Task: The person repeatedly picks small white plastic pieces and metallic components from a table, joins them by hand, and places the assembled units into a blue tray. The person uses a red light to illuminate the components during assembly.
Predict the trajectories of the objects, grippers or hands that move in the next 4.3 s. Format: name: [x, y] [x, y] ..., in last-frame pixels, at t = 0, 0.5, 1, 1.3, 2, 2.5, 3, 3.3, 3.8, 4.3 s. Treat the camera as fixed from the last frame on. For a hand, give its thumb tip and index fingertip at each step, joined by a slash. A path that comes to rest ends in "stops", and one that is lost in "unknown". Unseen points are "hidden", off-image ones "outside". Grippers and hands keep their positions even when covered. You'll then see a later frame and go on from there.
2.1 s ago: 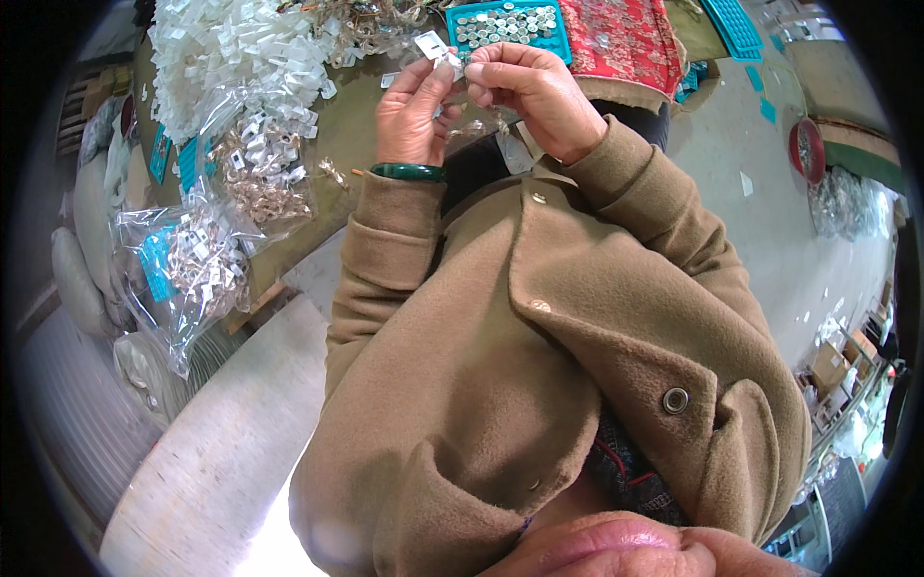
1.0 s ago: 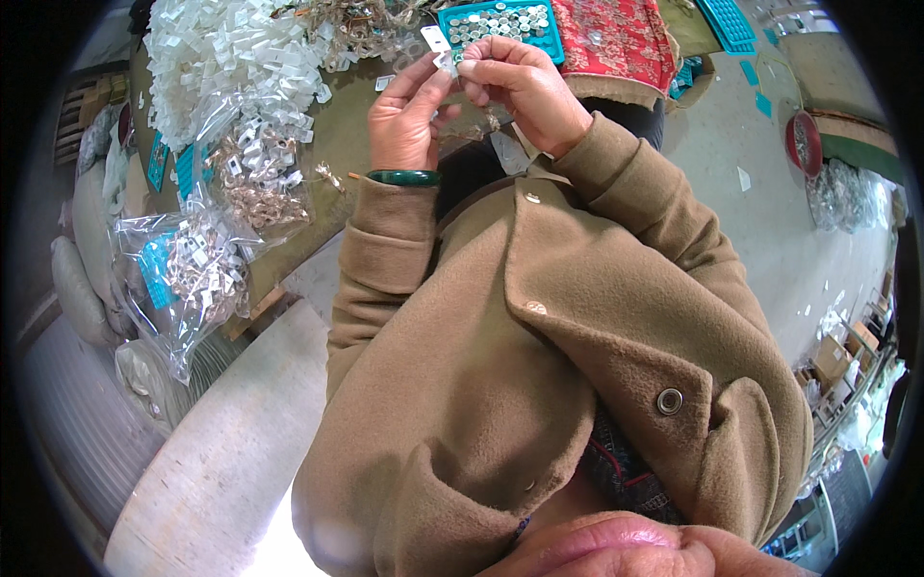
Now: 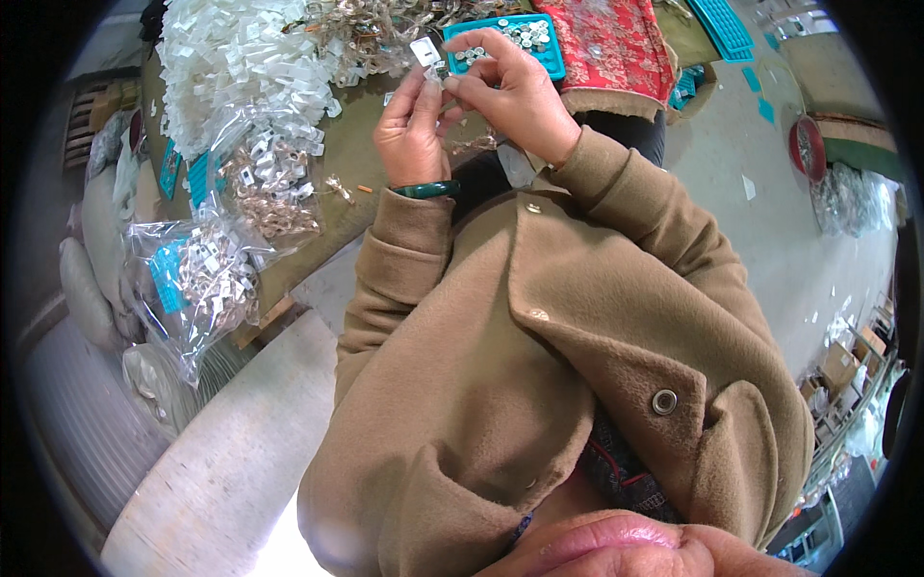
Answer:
small white hinged plastic battery case: [429, 59] [426, 59] [431, 58] [444, 56] [422, 75] [434, 80] [486, 88] [495, 88] [492, 76] [497, 72]
coiled copper wire LED string: [469, 144] [464, 140] [453, 134] [483, 120] [463, 155] [482, 160] [495, 163] [502, 163] [499, 154] [494, 153]
small white plastic case piece: hidden hidden hidden hidden [418, 131] [423, 137] [477, 136] [479, 138] [474, 131] [477, 130]
left hand: [431, 84]/[424, 64] [428, 85]/[421, 66] [427, 84]/[419, 62] [439, 82]/[434, 59] [416, 82]/[426, 74] [416, 87]/[433, 80] [486, 102]/[490, 91] [492, 104]/[498, 93] [487, 94]/[494, 83] [495, 91]/[498, 80]
right hand: [455, 84]/[445, 73] [457, 83]/[439, 63] [454, 86]/[447, 78] [456, 77]/[453, 76] [471, 82]/[466, 70] [485, 95]/[485, 85] [548, 47]/[548, 37] [540, 50]/[542, 40] [536, 59]/[529, 48] [514, 85]/[519, 71]

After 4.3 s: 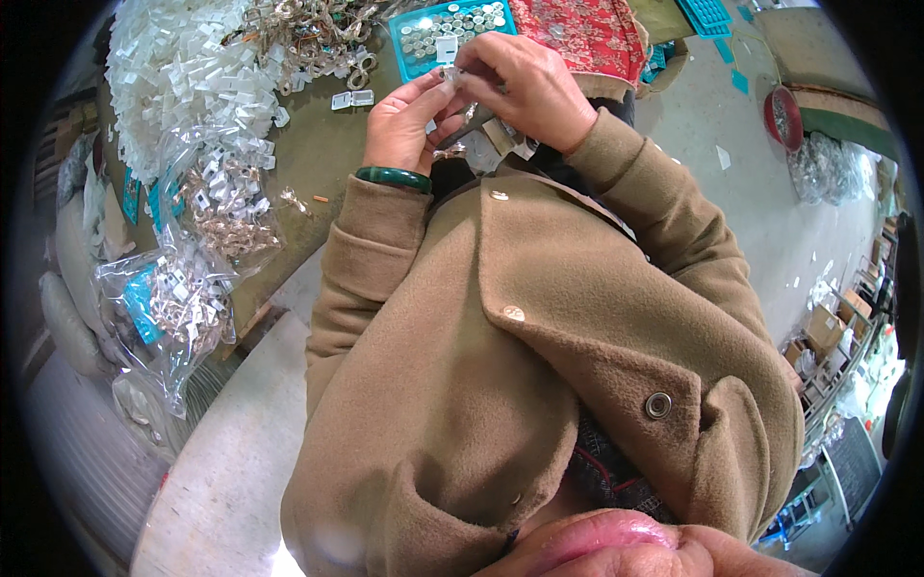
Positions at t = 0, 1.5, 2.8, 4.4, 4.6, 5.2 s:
small white hinged plastic battery case: [449, 62] [441, 64] [449, 78] [474, 78] [479, 73] [486, 84]
coiled copper wire LED string: [450, 150] [449, 152] [474, 156] [496, 120] stops
small white plastic case piece: [430, 127] hidden [430, 140] [463, 135] [460, 129] [464, 138]
left hand: [447, 84]/[451, 70] [440, 85]/[443, 74] [423, 87]/[438, 74] [447, 68]/[474, 74] [446, 68]/[479, 73] [457, 72]/[485, 88]
right hand: [467, 76]/[472, 61] [455, 73]/[451, 60] [441, 69]/[429, 80] [483, 86]/[457, 59] [488, 86]/[469, 59] [492, 97]/[479, 73]

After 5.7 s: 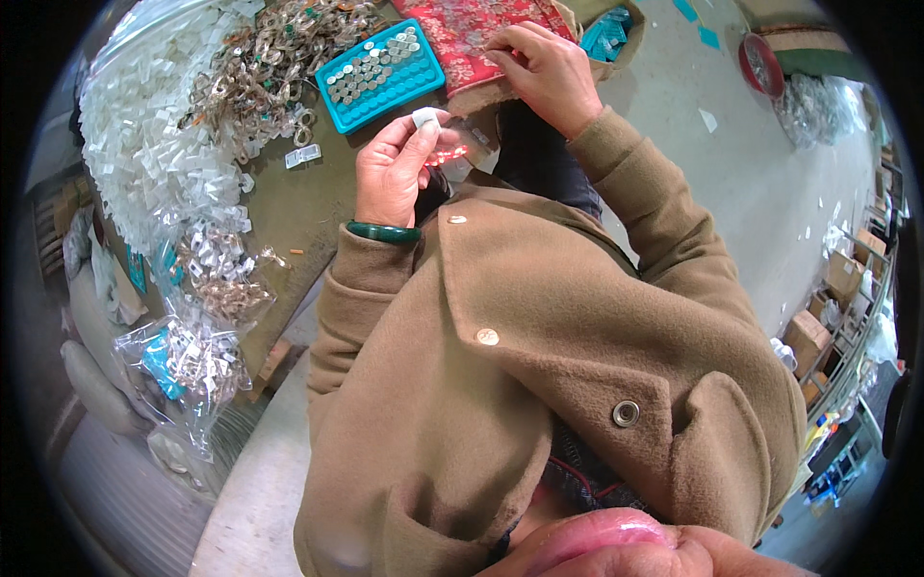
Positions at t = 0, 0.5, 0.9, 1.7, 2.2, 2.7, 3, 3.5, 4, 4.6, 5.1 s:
small white hinged plastic battery case: [426, 120] [418, 125] [406, 121] [366, 140] [365, 176] [193, 255] hidden hidden hidden hidden hidden
coiled copper wire LED string: [448, 154] [437, 182] [434, 177] [408, 192] [408, 203] hidden hidden hidden hidden hidden hidden
small white plastic case piece: [405, 174] [409, 175] [396, 179] [372, 188] hidden hidden hidden hidden hidden hidden hidden
small white hinged plastic battery case: [302, 156] [302, 156] [302, 156] [302, 156] [302, 156] [301, 156] [290, 159] [305, 196] [291, 188] [275, 198] [303, 188]
coiled copper wire LED string: [303, 127] [303, 127] [303, 127] [303, 127] [303, 127] [303, 127] [303, 127] [303, 127] [310, 121] [322, 213] [352, 193]
left hand: [427, 123]/[442, 114] [404, 122]/[436, 116] [382, 125]/[414, 111] [352, 138]/[375, 132] [370, 175]/[373, 177] [196, 240]/[185, 236] [218, 264]/[212, 250] [301, 197]/[311, 185] [289, 185]/[299, 168] [281, 178]/[291, 165] [319, 168]/[323, 164]
right hand: [491, 57]/[492, 44] [481, 52]/[479, 49] [442, 73]/[428, 69] [376, 128]/[369, 125] [373, 170]/[363, 167] [318, 150]/[317, 138] [314, 152]/[315, 146] [320, 171]/[323, 164] [306, 122]/[314, 114] [301, 184]/[304, 172] [317, 156]/[304, 147]

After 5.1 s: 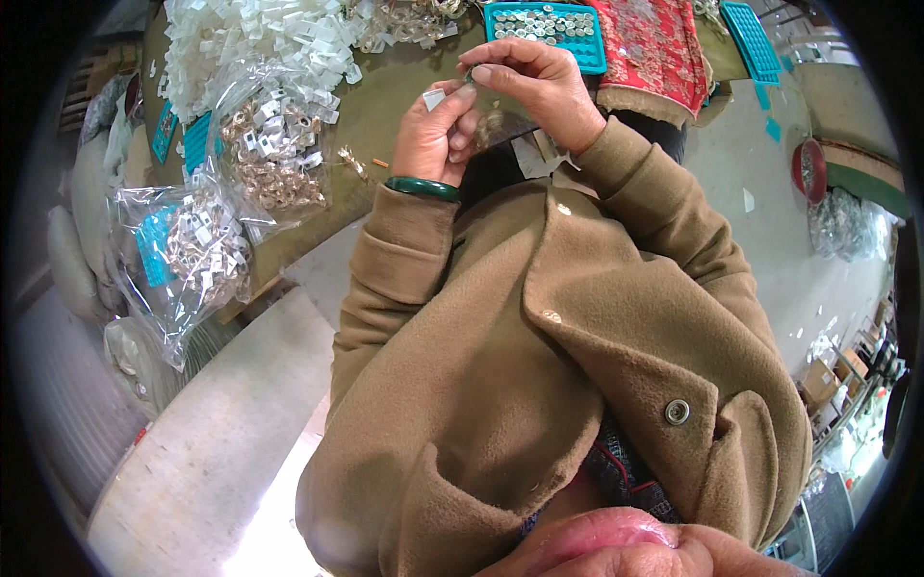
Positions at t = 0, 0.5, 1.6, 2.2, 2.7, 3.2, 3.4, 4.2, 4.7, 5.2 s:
small white hinged plastic battery case: [436, 98] [439, 91] [462, 99] [443, 102] [455, 108] [477, 59] [479, 55] [481, 71] [463, 68] [477, 69]
coiled copper wire LED string: [488, 124] [474, 137] [512, 123] [521, 140] [526, 139] [533, 121] [538, 121] [536, 130] hidden hidden
left hand: [464, 87]/[465, 86] [461, 87]/[462, 86] [499, 93]/[499, 93] [469, 95]/[469, 100] [437, 67]/[472, 70] [471, 62]/[495, 56] [480, 71]/[477, 50] [479, 76]/[481, 72] [448, 70]/[464, 65] [454, 76]/[475, 69]
right hand: [478, 72]/[463, 59] [490, 77]/[470, 54] [507, 77]/[504, 71] [494, 106]/[493, 102] [496, 99]/[496, 97] [505, 79]/[503, 81] [510, 76]/[507, 78] [506, 95]/[496, 79] [522, 91]/[519, 85] [525, 97]/[525, 82]

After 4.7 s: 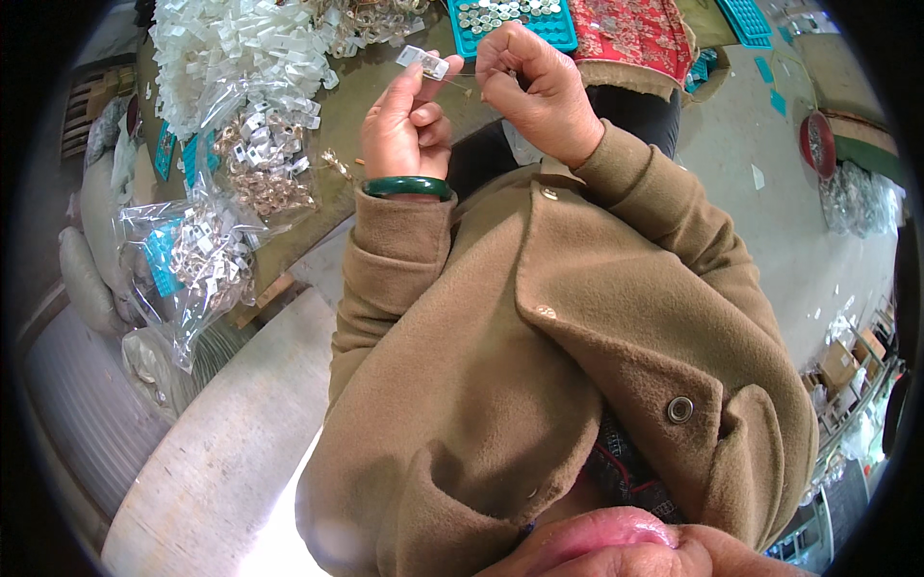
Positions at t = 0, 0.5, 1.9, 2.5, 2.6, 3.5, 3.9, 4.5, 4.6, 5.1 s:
small white hinged plastic battery case: [423, 62] [443, 61] [475, 51] [480, 51] [480, 47] [483, 51] [484, 53] [484, 44] [483, 45] [502, 65]
coiled copper wire LED string: hidden hidden [516, 97] [510, 99] [513, 97] [518, 101] [513, 111] [519, 116] [520, 117] [526, 121]
left hand: [409, 66]/[425, 59] [421, 70]/[442, 61] [470, 67]/[478, 57] [478, 70]/[481, 60] [476, 67]/[481, 60] [477, 66]/[486, 59] [484, 70]/[487, 59] [481, 70]/[481, 50] [475, 68]/[482, 55] [476, 71]/[486, 68]
right hand: [483, 77]/[477, 71] [491, 82]/[488, 67] [505, 40]/[509, 24] [497, 74]/[493, 65] [504, 61]/[498, 51] [507, 44]/[499, 26] [497, 63]/[487, 50] [496, 41]/[483, 27] [488, 45]/[472, 41] [501, 50]/[479, 54]

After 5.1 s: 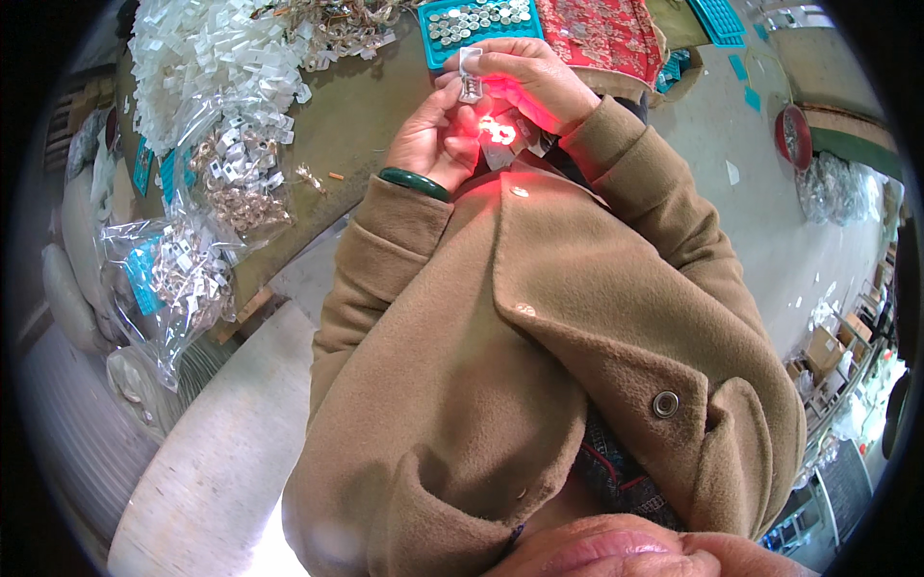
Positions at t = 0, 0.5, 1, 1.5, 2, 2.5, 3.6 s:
small white hinged plastic battery case: [471, 75] [468, 78] [522, 108] [522, 95] [515, 93] [502, 79] [485, 89]
coiled copper wire LED string: [495, 130] [517, 126] [538, 122] [505, 148] [502, 152] [495, 143] [488, 142]
left hand: [446, 83]/[455, 79] [442, 72]/[466, 74] [510, 103]/[522, 102] [511, 84]/[530, 91] [506, 85]/[524, 91] [478, 75]/[507, 77] [473, 82]/[485, 91]
right hand: [470, 61]/[448, 65] [472, 98]/[453, 62] [565, 88]/[562, 70] [565, 31]/[569, 24] [573, 29]/[582, 24] [556, 45]/[544, 38] [501, 85]/[498, 81]

